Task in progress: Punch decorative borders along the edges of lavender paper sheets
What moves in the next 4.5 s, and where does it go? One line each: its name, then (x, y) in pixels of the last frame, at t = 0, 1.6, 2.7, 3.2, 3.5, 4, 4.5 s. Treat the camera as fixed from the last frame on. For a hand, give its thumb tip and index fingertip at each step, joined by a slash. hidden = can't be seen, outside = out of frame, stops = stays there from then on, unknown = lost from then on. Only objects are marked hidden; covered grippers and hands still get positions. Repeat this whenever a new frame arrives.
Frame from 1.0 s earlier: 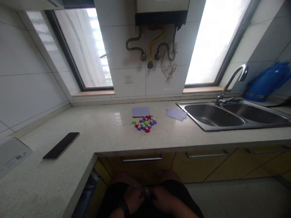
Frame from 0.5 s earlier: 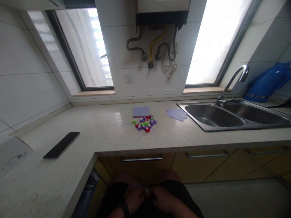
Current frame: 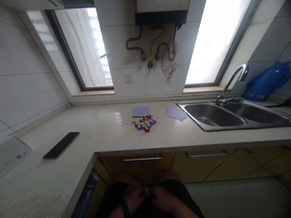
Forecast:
black smartphone: (62, 145) (67, 140) (62, 139) (53, 139) (57, 138) (62, 137) (47, 143)
left hand: (143, 196)/(147, 197) (67, 135)/(57, 135) (69, 144)/(62, 143) (65, 142)/(52, 135) unknown

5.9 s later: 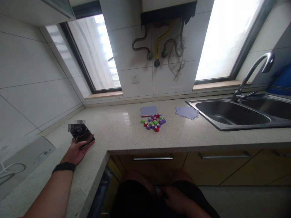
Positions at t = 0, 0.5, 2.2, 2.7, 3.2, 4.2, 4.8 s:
black smartphone: (82, 136) (88, 137) (85, 135) (82, 136) (84, 136) (88, 137) (89, 137)
left hand: (89, 143)/(83, 132) (85, 136)/(89, 131) (88, 137)/(84, 131) (74, 132)/(81, 128) unknown

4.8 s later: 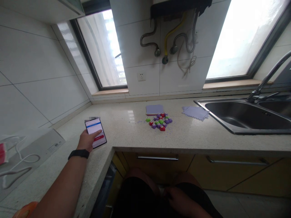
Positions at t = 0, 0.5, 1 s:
left hand: (103, 130)/(97, 126) (102, 130)/(98, 127) (89, 127)/(95, 125)

